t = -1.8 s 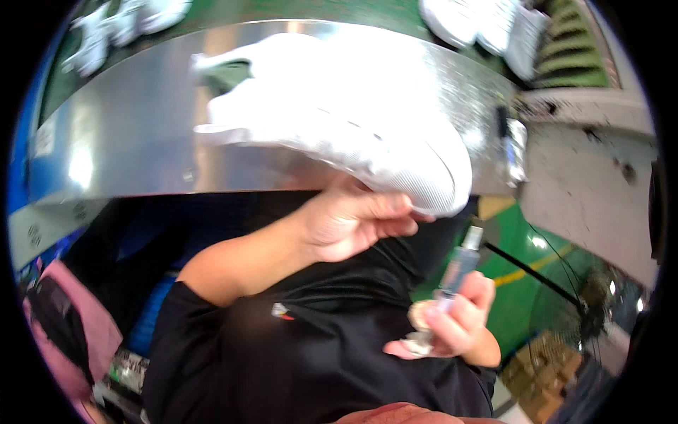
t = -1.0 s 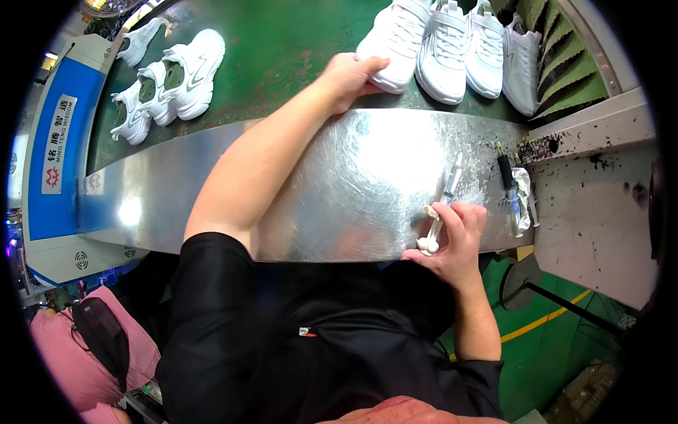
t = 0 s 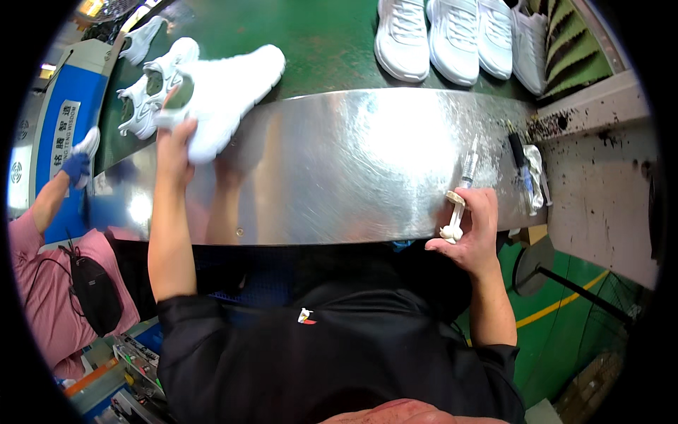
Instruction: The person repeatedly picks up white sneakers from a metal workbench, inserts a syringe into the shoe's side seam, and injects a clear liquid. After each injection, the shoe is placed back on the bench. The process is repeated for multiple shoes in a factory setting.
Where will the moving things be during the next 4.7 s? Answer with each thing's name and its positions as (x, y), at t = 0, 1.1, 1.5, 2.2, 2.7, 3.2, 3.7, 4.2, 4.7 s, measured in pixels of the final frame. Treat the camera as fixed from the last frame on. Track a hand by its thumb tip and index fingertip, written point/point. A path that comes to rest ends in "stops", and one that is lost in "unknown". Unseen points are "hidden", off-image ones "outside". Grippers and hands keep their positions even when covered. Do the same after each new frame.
clear syringe with padded plunger: (464, 185) (455, 213) (394, 209) (345, 208) (386, 209) (388, 213) (388, 228) (396, 267) (398, 278)
white sneaker: (220, 98) (250, 184) (195, 197) (172, 206) (213, 184) (252, 177) (267, 174) (290, 188) (295, 190)
left hand: (199, 124)/(185, 92) (254, 140)/(272, 95) (253, 191)/(265, 112) (251, 212)/(262, 123) (244, 175)/(248, 101) (235, 154)/(255, 110) (225, 137)/(257, 108) (229, 115)/(264, 99) (223, 106)/(259, 95)
right hand: (426, 245)/(459, 192) (535, 348)/(476, 225) (571, 350)/(416, 240) (493, 415)/(358, 231) (532, 339)/(402, 230) (511, 318)/(405, 228) (489, 319)/(400, 244) (472, 349)/(405, 284) (459, 351)/(406, 293)

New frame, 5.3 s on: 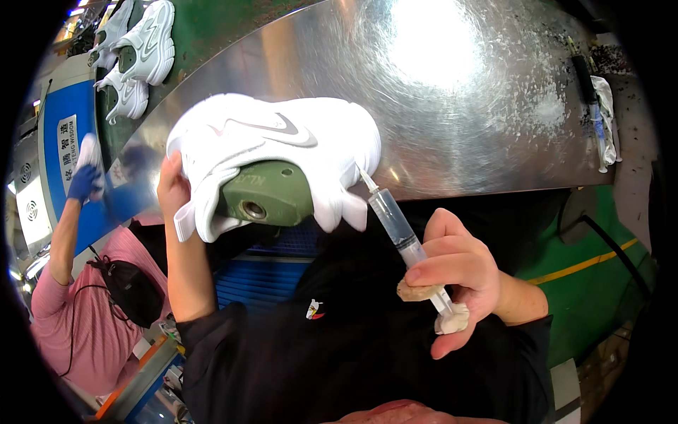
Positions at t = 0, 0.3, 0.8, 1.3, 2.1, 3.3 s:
clear syringe with padded plunger: (407, 244) (384, 229) (383, 234) (375, 259) (450, 358) (469, 316)
white sneaker: (273, 159) (273, 169) (290, 193) (290, 198) (313, 201) (336, 169)
left hand: (173, 153)/(197, 130) (195, 209)/(198, 182) (255, 273)/(268, 221) (297, 292)/(314, 224) (373, 289)/(398, 267) (425, 224)/(466, 199)
right hand: (431, 359)/(409, 274) (403, 340)/(385, 261) (397, 352)/(381, 268) (394, 368)/(370, 292) outside/(436, 394) (428, 350)/(440, 338)

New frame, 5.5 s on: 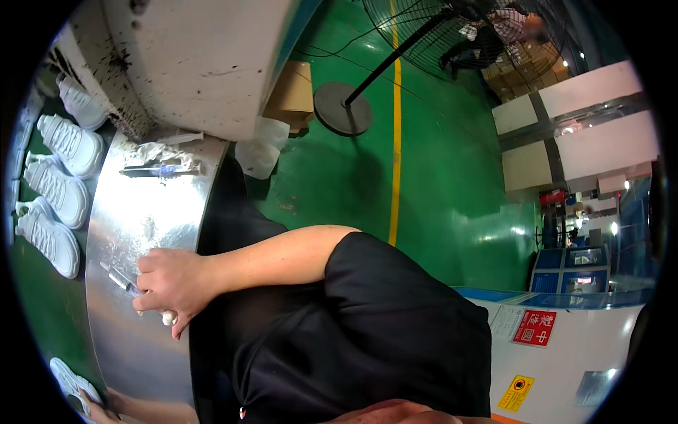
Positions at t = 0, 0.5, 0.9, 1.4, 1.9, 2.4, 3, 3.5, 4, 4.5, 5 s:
clear syringe with padded plunger: (129, 286) (139, 286) (170, 267) (160, 317) (109, 378) (108, 405) (105, 413) (117, 385) (132, 370) (159, 366) (188, 361)
white sneaker: (76, 386) (122, 393) (127, 384) (130, 393) (115, 423) outside outside outside (114, 418) (116, 408) (129, 395)
left hand: (88, 380)/(77, 379) (147, 400)/(125, 412) (94, 386)/(95, 371) (93, 393)/(91, 365) (122, 412)/(87, 380) outside/(95, 393) outside/(92, 391) (120, 414)/(88, 387) (110, 407)/(93, 381) (102, 403)/(91, 376) (97, 396)/(89, 369)
right hand: (186, 334)/(150, 305) (189, 337)/(150, 300) (202, 316)/(160, 267) (209, 358)/(157, 317) (140, 406)/(100, 388) unknown

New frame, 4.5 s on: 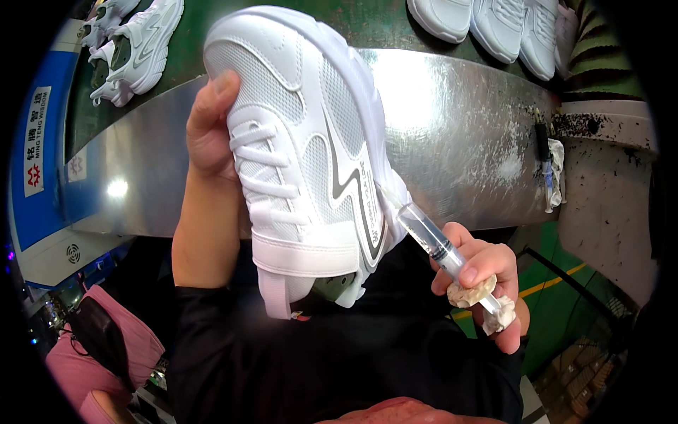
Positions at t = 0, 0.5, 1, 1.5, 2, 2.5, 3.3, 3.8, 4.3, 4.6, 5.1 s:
clear syringe with padded plunger: (441, 250) (435, 274) (429, 269) (402, 248) (399, 246) (396, 268) (448, 344) (481, 347) (470, 330) (460, 327) (489, 284)
white sneaker: (307, 159) (302, 163) (278, 172) (262, 190) (283, 215) (300, 216) (323, 217) (359, 212) (375, 192) (379, 187) (325, 203)
left hand: (218, 79)/(272, 52) (214, 61)/(267, 44) (193, 96)/(234, 80) (180, 227)/(183, 190) (251, 298)/(262, 250) (293, 313)/(303, 248) (353, 302)/(380, 273) (413, 278)/(438, 248) (438, 262)/(457, 241) (438, 255)/(465, 233) (337, 296)/(364, 249)
right hand: (513, 359)/(457, 277) (495, 360)/(449, 296) (476, 354)/(440, 292) (423, 346)/(410, 275) (413, 347)/(403, 274) (414, 369)/(401, 301) outside/(448, 374) outside/(469, 377) (426, 382)/(445, 354) (421, 362)/(436, 347) (436, 340)/(476, 302)

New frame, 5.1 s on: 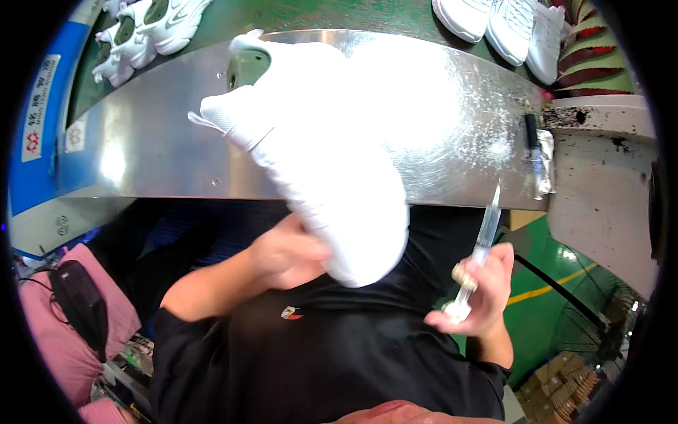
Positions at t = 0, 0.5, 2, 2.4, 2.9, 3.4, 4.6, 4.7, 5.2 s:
clear syringe with padded plunger: (480, 250) (484, 186) (388, 169) (509, 178) (498, 130) (488, 113) (495, 122) (504, 126) (491, 141)
white sneaker: (318, 154) (256, 152) (256, 161) (262, 165) (270, 161) (271, 146) (308, 193) (321, 170) outside
left hand: (321, 246)/(352, 207) (173, 199)/(185, 179) (177, 207)/(181, 183) (198, 197)/(204, 177) (220, 165)/(228, 155) (222, 150)/(228, 147) (297, 197)/(312, 180) (303, 182)/(320, 166) (360, 17)/(364, 12)
right hand: (423, 314)/(467, 268) (454, 277)/(487, 193) (495, 258)/(409, 177) (514, 229)/(515, 156) (488, 143)/(503, 113) (477, 121)/(494, 98) (485, 130)/(501, 106) (492, 130)/(509, 110) (451, 172)/(490, 140)

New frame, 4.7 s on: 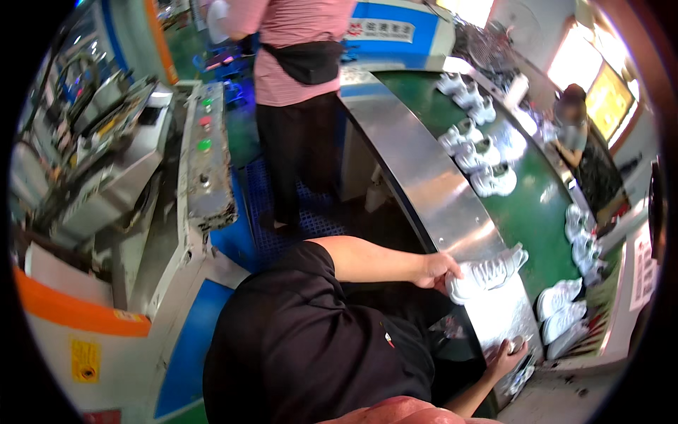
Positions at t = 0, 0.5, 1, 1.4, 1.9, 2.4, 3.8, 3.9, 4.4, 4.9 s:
clear syringe with padded plunger: (516, 343) (511, 338) (510, 342) (506, 341) (502, 344) (502, 363) (548, 296) (549, 289) (548, 274) (548, 270)
white sneaker: (486, 275) (534, 254) (548, 274) stops
white sneaker: (494, 180) (494, 180) (494, 180) (494, 181) (499, 205) (484, 255) (515, 256) stops
left hand: (463, 275)/(466, 279) (516, 253)/(516, 253) (527, 275)/(522, 270) (472, 188)/(473, 173) (492, 210)/(499, 181) (489, 235)/(490, 216) (509, 244)/(525, 231) stops
right hand: (510, 341)/(523, 339) (487, 337)/(511, 337) (488, 339)/(507, 341) (483, 343)/(507, 343) (488, 343)/(508, 342) (496, 366)/(509, 358) (574, 335)/(561, 292) (579, 322)/(564, 284) (583, 301)/(562, 268) (582, 291)/(562, 268)

